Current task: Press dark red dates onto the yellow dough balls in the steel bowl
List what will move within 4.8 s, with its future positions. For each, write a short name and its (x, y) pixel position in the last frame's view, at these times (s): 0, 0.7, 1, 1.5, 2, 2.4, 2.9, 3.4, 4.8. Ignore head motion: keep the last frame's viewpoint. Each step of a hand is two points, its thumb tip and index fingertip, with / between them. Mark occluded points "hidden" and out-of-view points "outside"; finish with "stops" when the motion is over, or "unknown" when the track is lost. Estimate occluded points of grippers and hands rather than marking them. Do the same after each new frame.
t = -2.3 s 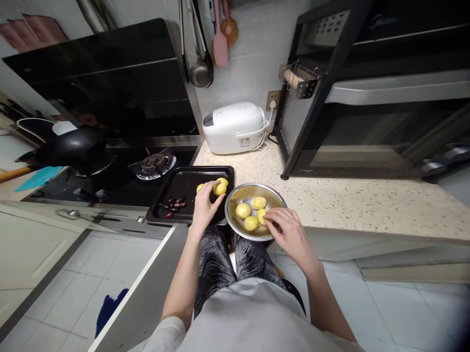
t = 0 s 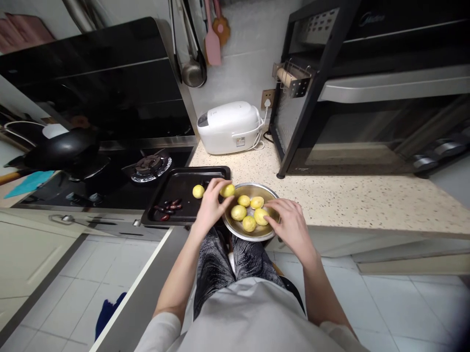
yellow dough ball: (228, 190) (245, 213) (252, 223) (250, 224) (248, 224) stops
yellow dough ball: (198, 192) (198, 192) (198, 192) (198, 192) (198, 192) (198, 192) (198, 192) (198, 192) (251, 211)
yellow dough ball: (249, 224) (260, 220) (263, 225) stops
left hand: (232, 196)/(234, 185) (258, 229)/(263, 214) (258, 231)/(262, 219) (254, 232)/(252, 222) (249, 230)/(254, 222) (245, 230)/(253, 223) (245, 230)/(252, 222) (226, 204)/(229, 196) (251, 217)/(257, 204)
right hand: (267, 214)/(263, 209) (271, 213)/(263, 202) (273, 208)/(267, 203) (266, 215)/(265, 212) (259, 228)/(257, 218) (257, 230)/(256, 218) (259, 227)/(257, 219) (261, 224)/(253, 217) (263, 225)/(254, 216)

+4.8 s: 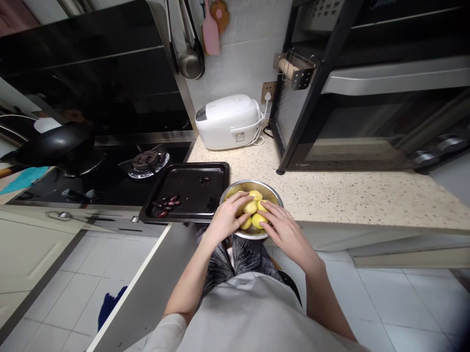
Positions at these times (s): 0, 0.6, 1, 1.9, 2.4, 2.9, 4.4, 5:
dark red date: hidden hidden hidden hidden hidden hidden (247, 218) (266, 208)
left hand: (250, 214)/(256, 201) (250, 207)/(252, 201) (250, 203)/(252, 196) (253, 209)/(251, 201) (254, 214)/(256, 201) (248, 209)/(252, 204) (253, 222)/(252, 215) (242, 220)/(238, 214)
right hand: (262, 221)/(253, 212) (265, 213)/(261, 201) (266, 213)/(261, 203) (270, 210)/(258, 202) (273, 210)/(259, 199) (266, 212)/(258, 205) (259, 224)/(247, 212) (269, 213)/(266, 207)

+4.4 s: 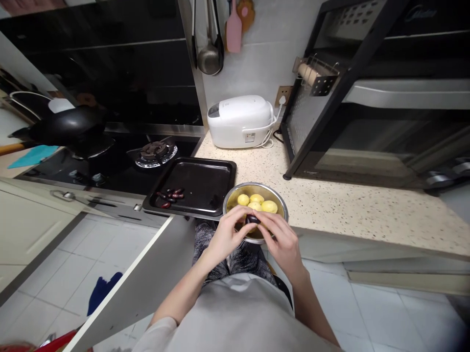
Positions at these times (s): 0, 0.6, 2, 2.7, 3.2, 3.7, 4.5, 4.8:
dark red date: (253, 219) (272, 211) (257, 221) stops
handful of dark red dates: (172, 196) (172, 196) (172, 196) (172, 196) hidden hidden hidden (184, 187)
left hand: (258, 223)/(258, 216) (247, 220)/(243, 214) (246, 221)/(250, 215) (198, 198)/(198, 189) (182, 197)/(179, 185) (183, 194)/(182, 189) (181, 185)/(182, 186) (193, 183)/(190, 183)
right hand: (263, 226)/(253, 212) (274, 216)/(271, 210) (261, 223)/(260, 222) (259, 224)/(260, 222) (258, 223)/(257, 220) (258, 221)/(254, 218) (260, 221)/(260, 219) (275, 217)/(272, 215)

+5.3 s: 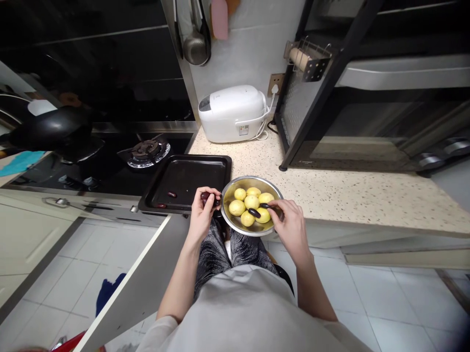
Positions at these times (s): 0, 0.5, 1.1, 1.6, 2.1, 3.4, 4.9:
handful of dark red dates: (208, 198) (216, 204) (219, 205) (215, 205) (213, 204) (224, 212) (226, 213)
dark red date: hidden (228, 202) (241, 207) (259, 192) (258, 193) (251, 187) (258, 194)
left hand: (216, 194)/(212, 194) (220, 199)/(215, 198) (226, 200)/(220, 200) (222, 199)/(216, 199) (222, 199)/(215, 199) (233, 208)/(228, 189) (234, 210)/(232, 190)
right hand: (270, 208)/(267, 207) (257, 209)/(250, 203) (252, 208)/(246, 206) (269, 193)/(263, 193) (264, 192)/(261, 195) (252, 188)/(246, 188) (246, 209)/(240, 207)

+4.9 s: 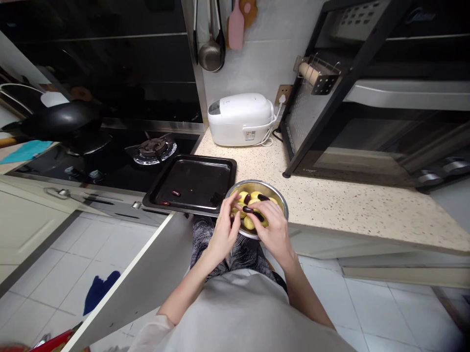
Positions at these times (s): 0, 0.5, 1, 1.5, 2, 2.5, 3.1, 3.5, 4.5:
left hand: (240, 212)/(239, 192) (236, 210)/(245, 201) (238, 210)/(244, 200) (236, 211)/(240, 198) (242, 216)/(246, 200) (236, 209)/(239, 200) (231, 221)/(236, 203) (231, 217)/(235, 203) (243, 212)/(246, 204)
right hand: (251, 212)/(246, 210) (250, 207)/(248, 205) (250, 210)/(248, 206) (247, 212)/(243, 209) (240, 219)/(231, 216) (268, 202)/(265, 197) (259, 193)/(250, 191) (259, 195)/(250, 193) (272, 208)/(264, 206)

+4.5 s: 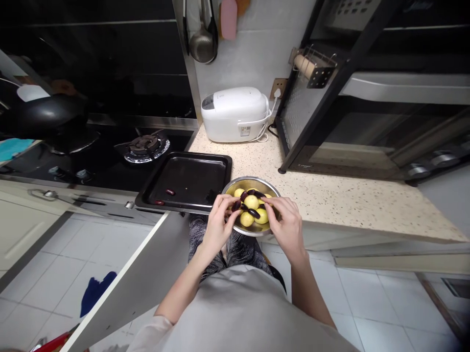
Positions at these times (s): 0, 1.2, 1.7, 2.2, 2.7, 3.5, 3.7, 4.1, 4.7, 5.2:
left hand: (239, 210)/(242, 202) (210, 194)/(216, 189) (167, 200)/(167, 194) (162, 196)/(164, 191) (164, 197)/(166, 192) (163, 196)/(164, 189) (164, 196)/(168, 187) (174, 191)/(178, 189) (242, 215)/(251, 208) (234, 208)/(240, 206)
right hand: (268, 205)/(260, 202) (268, 207)/(263, 204) (263, 206)/(259, 203) (263, 205)/(258, 203) (261, 205)/(258, 204) (261, 206)/(257, 205) (261, 206)/(256, 205) (262, 206)/(257, 205) (246, 214)/(245, 208) (265, 210)/(263, 207)

